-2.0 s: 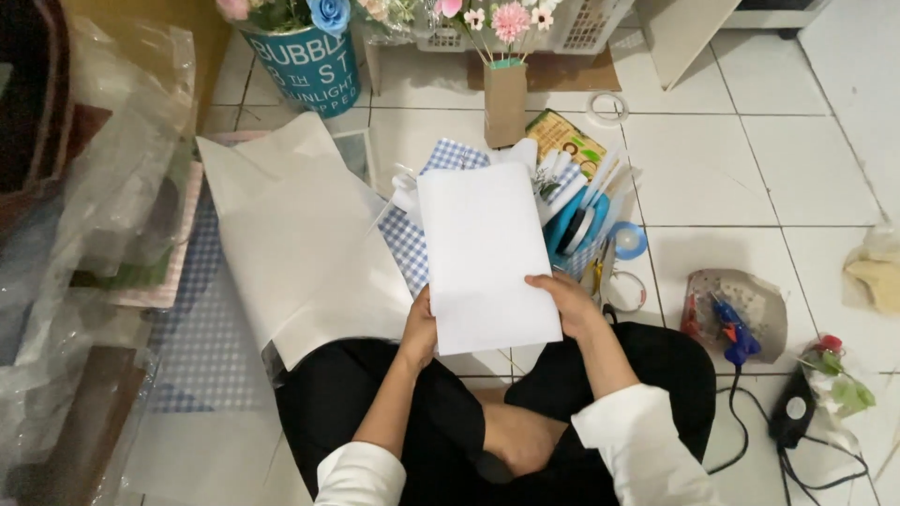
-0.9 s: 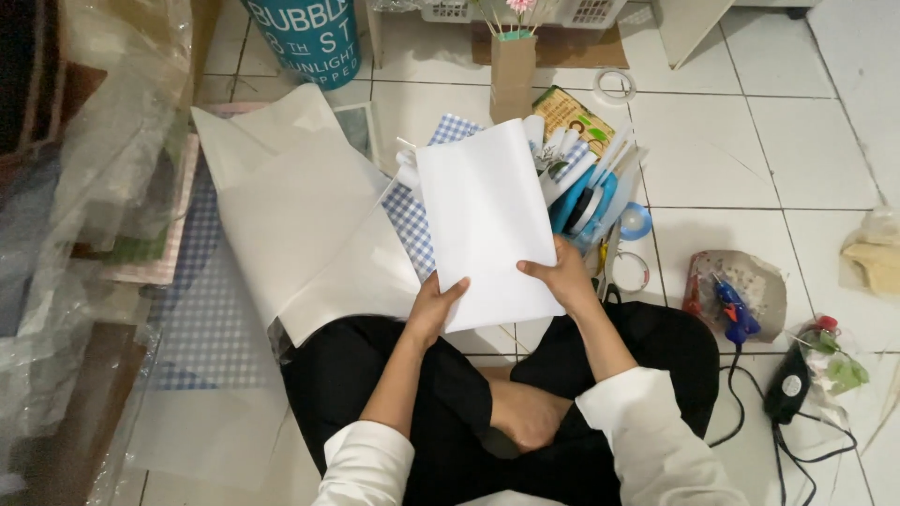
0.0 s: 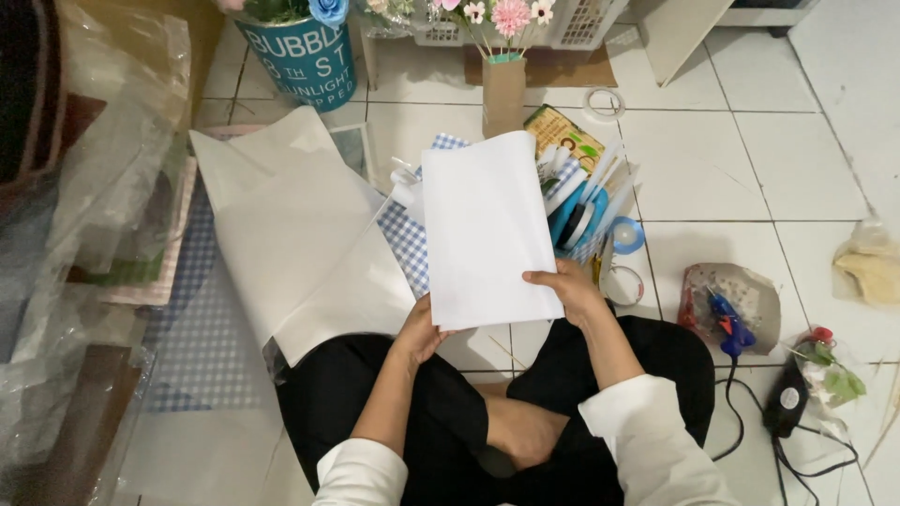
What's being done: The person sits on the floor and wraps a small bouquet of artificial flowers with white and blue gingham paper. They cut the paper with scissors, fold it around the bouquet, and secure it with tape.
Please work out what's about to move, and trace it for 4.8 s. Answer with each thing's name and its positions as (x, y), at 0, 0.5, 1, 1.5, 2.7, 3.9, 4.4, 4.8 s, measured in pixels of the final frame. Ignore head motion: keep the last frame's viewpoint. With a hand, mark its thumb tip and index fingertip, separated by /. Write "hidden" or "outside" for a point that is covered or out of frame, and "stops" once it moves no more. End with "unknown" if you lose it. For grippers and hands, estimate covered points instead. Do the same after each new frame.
white wrapping paper: (488, 232) (485, 227) (478, 229) (476, 228) (447, 225) (420, 221) (451, 225) (479, 234)
black-handled scissors: (603, 277) (603, 277) (603, 277) (603, 277) (606, 276) (507, 337) (521, 332) (541, 323)
left hand: (453, 291)/(460, 286) (463, 300)/(457, 277) (466, 301)/(455, 273) (426, 271)/(442, 273) (433, 287)/(432, 274) (419, 290)/(420, 276) (435, 291)/(434, 276) (449, 296)/(450, 279)
right hand: (518, 272)/(523, 267) (515, 269)/(520, 265) (513, 270)/(519, 265) (515, 269)/(523, 265) (589, 295)/(617, 277) (536, 349)/(484, 341) (540, 349)/(502, 319) (565, 333)/(545, 326)

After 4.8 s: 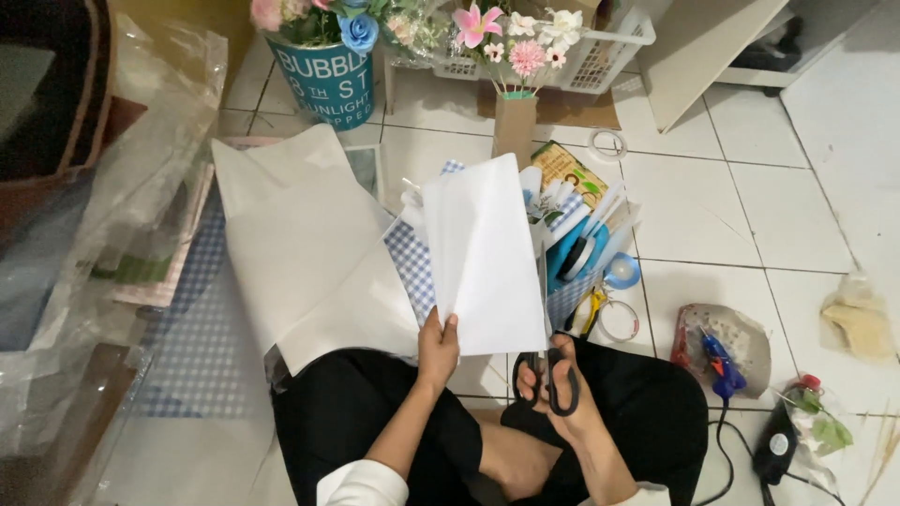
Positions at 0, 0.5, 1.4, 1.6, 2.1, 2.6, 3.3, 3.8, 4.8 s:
white wrapping paper: (485, 257) (511, 274) (554, 243) (507, 260) (490, 306) (380, 274) (409, 272) (453, 277) (461, 270)
black-handled scissors: (544, 347) (662, 274) (625, 309) (625, 309) (608, 311) (614, 314) (493, 383) (516, 371) (670, 279)
left hand: (453, 316)/(453, 300) (465, 319)/(453, 308) (497, 319)/(501, 296) (484, 303)/(470, 292) (451, 329)/(442, 317) (410, 312)/(407, 305) (411, 317)/(407, 314) (435, 315)/(442, 308) (422, 308)/(420, 307)
right hand: (568, 359)/(547, 352) (651, 273)/(644, 275) (535, 324)/(532, 319) (481, 363)/(473, 336) (595, 320)/(621, 311) (591, 349)/(597, 332) (522, 412)/(467, 386) (538, 399)/(500, 399) (671, 278)/(648, 276)

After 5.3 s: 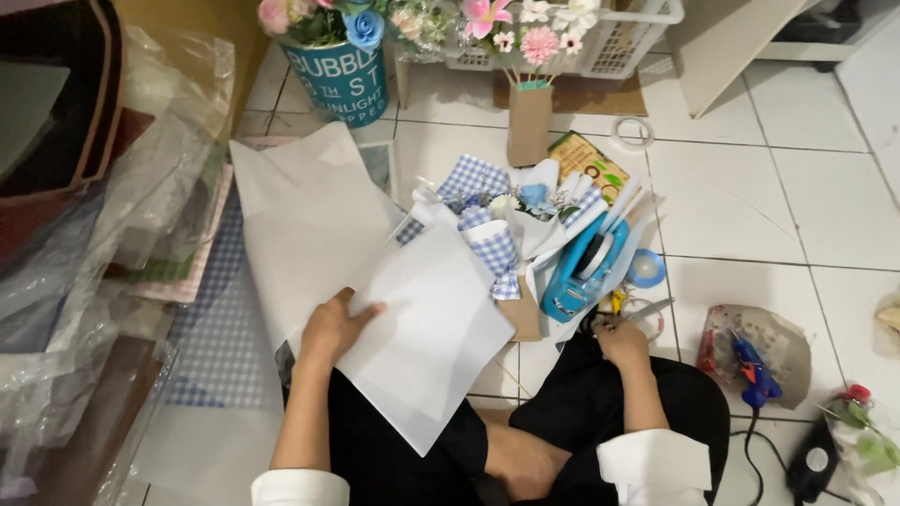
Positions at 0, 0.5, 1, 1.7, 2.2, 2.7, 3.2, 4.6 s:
white wrapping paper: (422, 330) (366, 265) (508, 305) (486, 315) (473, 316) (503, 335) (512, 337) (516, 337)
left hand: (381, 307)/(355, 294) (355, 262)/(337, 258) (501, 357)/(523, 341) (493, 336)/(493, 323) (486, 328)/(485, 324) (505, 352)/(500, 332) (499, 346)/(500, 341) (508, 353)/(502, 340)
right hand: (594, 326)/(607, 321) (605, 304)/(604, 314) (557, 329)/(562, 323) (502, 352)/(495, 351) (507, 344)/(515, 318) (508, 337)/(512, 315) (513, 331)/(513, 320) (528, 323)/(525, 321)

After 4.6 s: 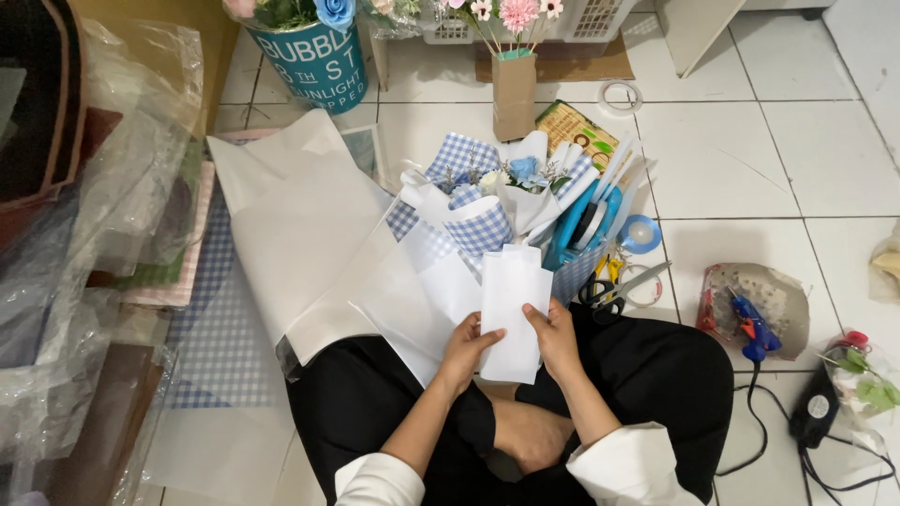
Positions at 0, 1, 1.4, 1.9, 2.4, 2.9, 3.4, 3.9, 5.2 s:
white wrapping paper: (513, 313) (524, 234) (512, 232) (510, 233) (504, 249) (513, 245) (512, 252) (515, 252) (513, 227)
left hand: (507, 330)/(500, 319) (504, 272)/(496, 268) (490, 265)/(484, 265) (489, 264)/(482, 264) (502, 257)/(499, 258) (497, 252)/(492, 252) (495, 260)/(490, 263) (498, 262)/(497, 265) (500, 283)/(497, 258)
right hand: (524, 299)/(521, 298) (522, 259)/(532, 255) (505, 257)/(509, 256) (502, 255)/(504, 253) (507, 275)/(506, 271) (521, 261)/(521, 259) (518, 264)/(514, 259) (525, 261)/(520, 259) (499, 251)/(510, 247)

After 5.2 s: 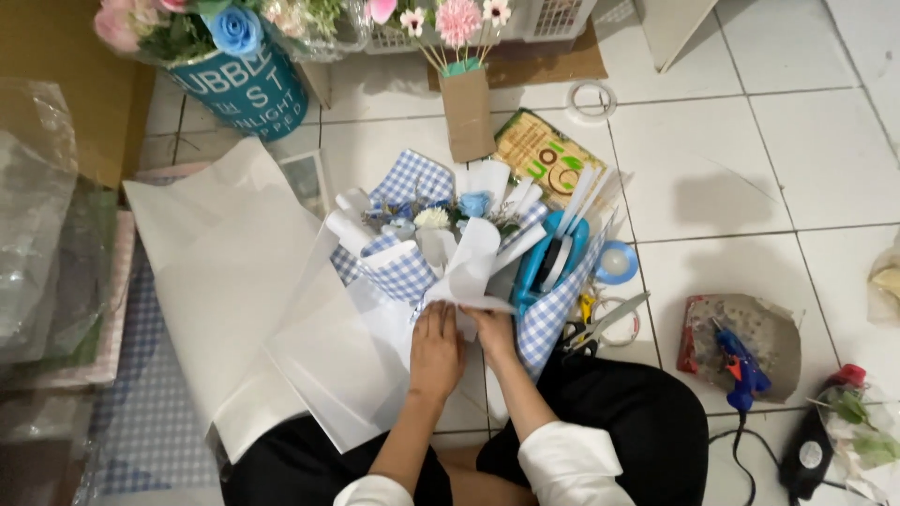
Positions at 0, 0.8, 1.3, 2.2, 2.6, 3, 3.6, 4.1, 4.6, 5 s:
right hand: (456, 300)/(471, 288) (459, 310)/(464, 298) (459, 307)/(460, 290) (461, 307)/(458, 300) (464, 314)/(462, 311) (466, 304)/(473, 309) (469, 302)/(471, 304) (459, 299)/(467, 296) (461, 301)/(461, 295) (465, 295)/(470, 293)

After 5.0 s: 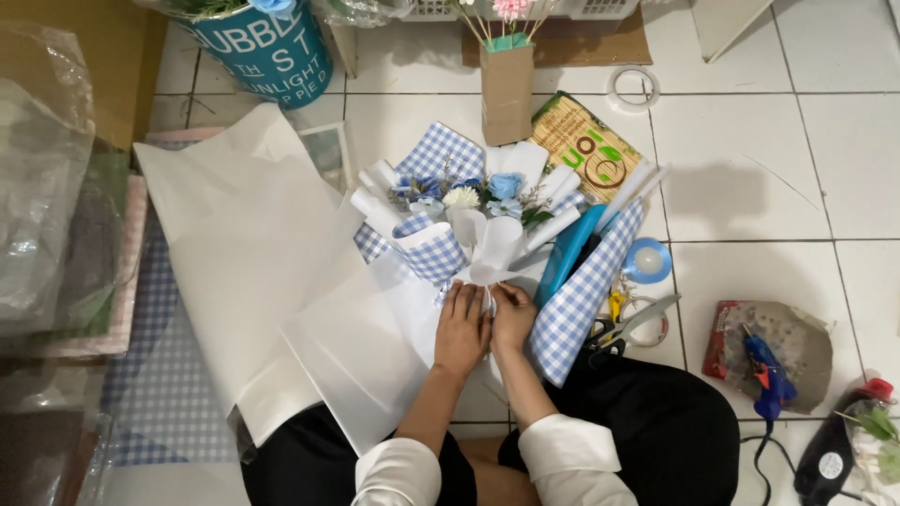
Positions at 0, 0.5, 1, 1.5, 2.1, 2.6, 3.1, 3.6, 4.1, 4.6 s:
white wrapping paper: (494, 256) (497, 258) (496, 256) (496, 255) (491, 254) (492, 252) (491, 252) (514, 231) (420, 331) (312, 436)
blue flower bouquet in gingham wrap: (465, 225) (465, 225) (466, 227) (467, 225) (466, 224) (467, 224) (468, 224) (486, 198) (357, 294) (253, 448)
left hand: (492, 312)/(484, 286) (479, 316)/(479, 292) (458, 289)/(450, 290) (465, 287)/(457, 289) (461, 289)/(464, 284) (465, 282)/(454, 283) (452, 285)/(448, 286) (466, 261)/(462, 264) (348, 373)/(344, 368) (281, 493)/(269, 497)
right hand: (492, 283)/(497, 282) (485, 287)/(490, 290) (481, 281)/(483, 288) (479, 280)/(481, 288) (476, 281)/(478, 289) (476, 278)/(477, 287) (474, 280)/(477, 287) (487, 261)/(491, 268) (386, 371)/(389, 386) (312, 477)/(323, 491)

